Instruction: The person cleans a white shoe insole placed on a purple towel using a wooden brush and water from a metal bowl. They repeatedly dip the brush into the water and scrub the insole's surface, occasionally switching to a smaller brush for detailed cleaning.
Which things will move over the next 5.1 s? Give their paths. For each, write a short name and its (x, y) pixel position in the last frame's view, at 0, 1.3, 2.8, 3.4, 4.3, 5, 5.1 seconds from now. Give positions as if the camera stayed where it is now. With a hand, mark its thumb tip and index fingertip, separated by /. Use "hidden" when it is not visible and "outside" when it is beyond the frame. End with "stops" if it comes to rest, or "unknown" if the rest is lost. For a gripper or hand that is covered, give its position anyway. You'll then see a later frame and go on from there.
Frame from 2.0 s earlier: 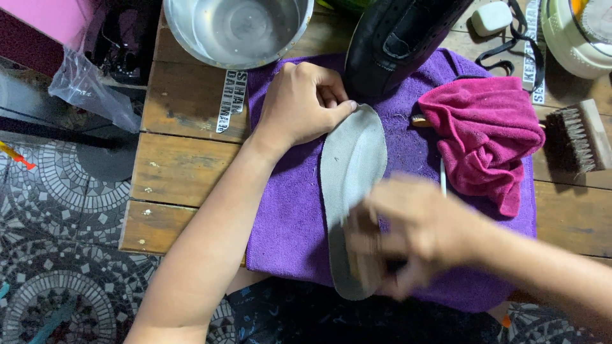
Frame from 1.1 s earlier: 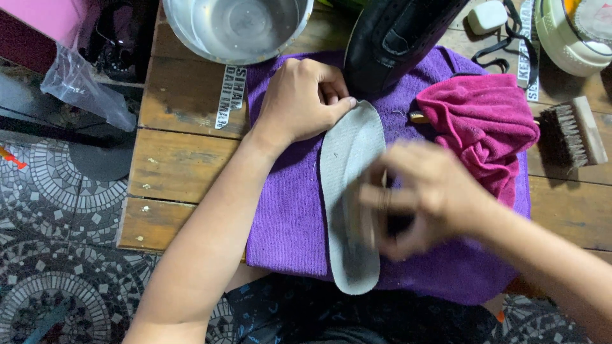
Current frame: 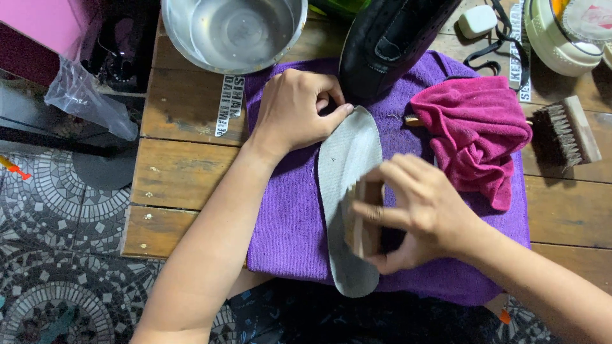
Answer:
wooden brush with pale bristles: (364, 219) (358, 255) (294, 24) (245, 18) (273, 1) outside outside
right hand: (356, 259)/(348, 206) (357, 278)/(331, 247) (298, 56)/outside (229, 44)/(252, 12) outside/(301, 14) outside/(299, 5) outside

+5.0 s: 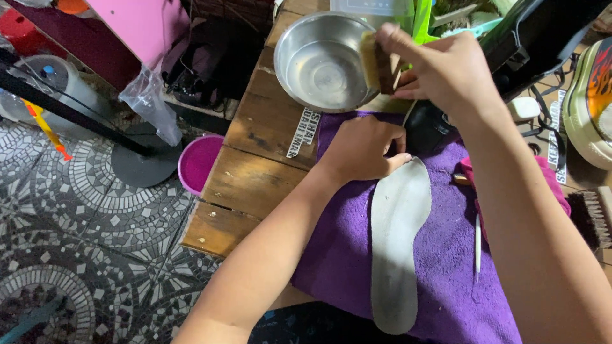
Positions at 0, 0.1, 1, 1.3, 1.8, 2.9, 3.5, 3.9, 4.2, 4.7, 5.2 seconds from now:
wooden brush with pale bristles: (380, 62) (392, 52) (416, 210) (415, 198) (414, 214) (429, 210) (419, 225) (424, 215) (424, 215) (415, 231) (418, 234)
right hand: (380, 31)/(391, 71) (412, 18)/(406, 60) (401, 237)/(411, 187) (399, 234)/(409, 185) (398, 242)/(402, 194) (412, 238)/(424, 187) (404, 255)/(413, 207) (402, 249)/(425, 201) (402, 243)/(428, 196) (393, 262)/(417, 212) (394, 263)/(425, 216)

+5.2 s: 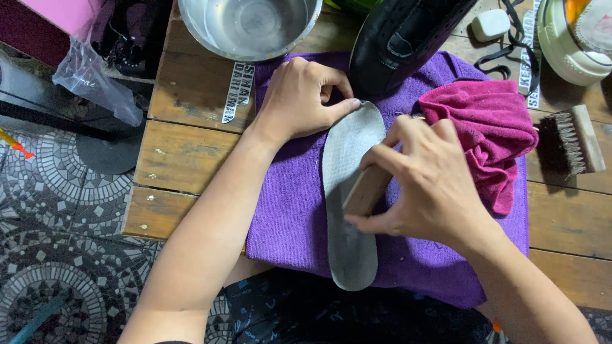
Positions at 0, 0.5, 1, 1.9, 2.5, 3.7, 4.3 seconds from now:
wooden brush with pale bristles: (367, 188) (373, 169) (362, 174) (372, 199) (377, 170) (360, 233) (357, 234)
right hand: (345, 221)/(373, 167) (348, 201)/(375, 148) (339, 206)/(361, 155) (365, 243)/(352, 188) (363, 198)/(367, 148) (355, 240)/(344, 211) (353, 258)/(338, 217)

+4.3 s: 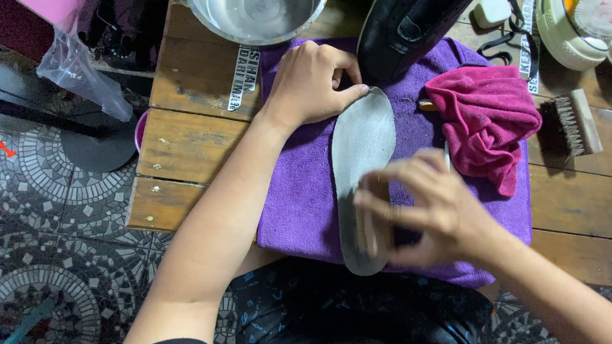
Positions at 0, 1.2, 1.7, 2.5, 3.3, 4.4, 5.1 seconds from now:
wooden brush with pale bristles: (373, 218) (347, 204) (358, 266) (358, 262) (364, 191) (359, 207) (366, 152)
right hand: (369, 242)/(355, 201) (332, 239)/(321, 188) (353, 304)/(331, 256) (356, 285)/(338, 258) (358, 215)/(354, 173) (347, 243)/(335, 197) (347, 180)/(349, 135)

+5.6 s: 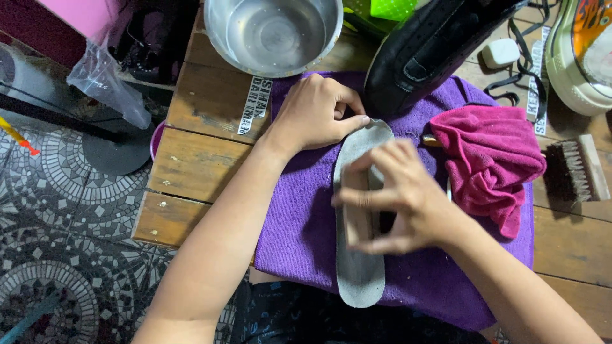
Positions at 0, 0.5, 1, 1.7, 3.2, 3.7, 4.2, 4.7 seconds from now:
wooden brush with pale bristles: (357, 207) (364, 165) (361, 197) (378, 168) (381, 209) (382, 231) (363, 265) (382, 269)
right hand: (347, 248)/(331, 202) (345, 202)/(349, 156) (343, 233)/(343, 188) (352, 204)/(361, 157) (350, 233)/(366, 199) (372, 268)/(367, 217) (357, 294)/(342, 267) (378, 300)/(373, 262)

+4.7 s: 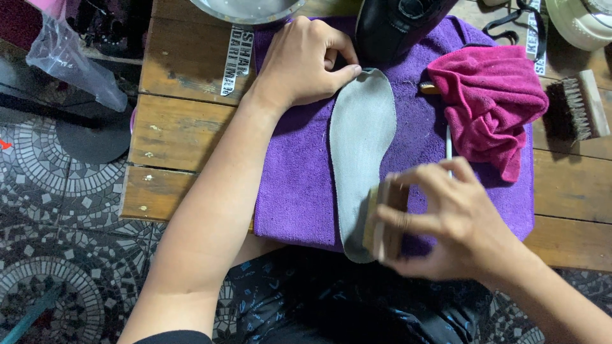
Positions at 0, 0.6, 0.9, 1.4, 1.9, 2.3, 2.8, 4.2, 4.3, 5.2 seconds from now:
wooden brush with pale bristles: (384, 222) (402, 37) outside outside outside outside outside (382, 139) (386, 165) (375, 199)
left hand: (359, 71)/(358, 66) (361, 71)/(358, 64) (358, 70)/(353, 69) (359, 69)/(345, 64) (362, 79)/(353, 67) (366, 61)/(360, 61) (340, 62)/(340, 58) (368, 71)/(347, 56) stops
right hand: (382, 253)/(375, 214) (388, 85)/outside outside (238, 2)/outside outside outside outside (377, 172)/(380, 121) (383, 206)/(377, 152) (380, 231)/(358, 191)

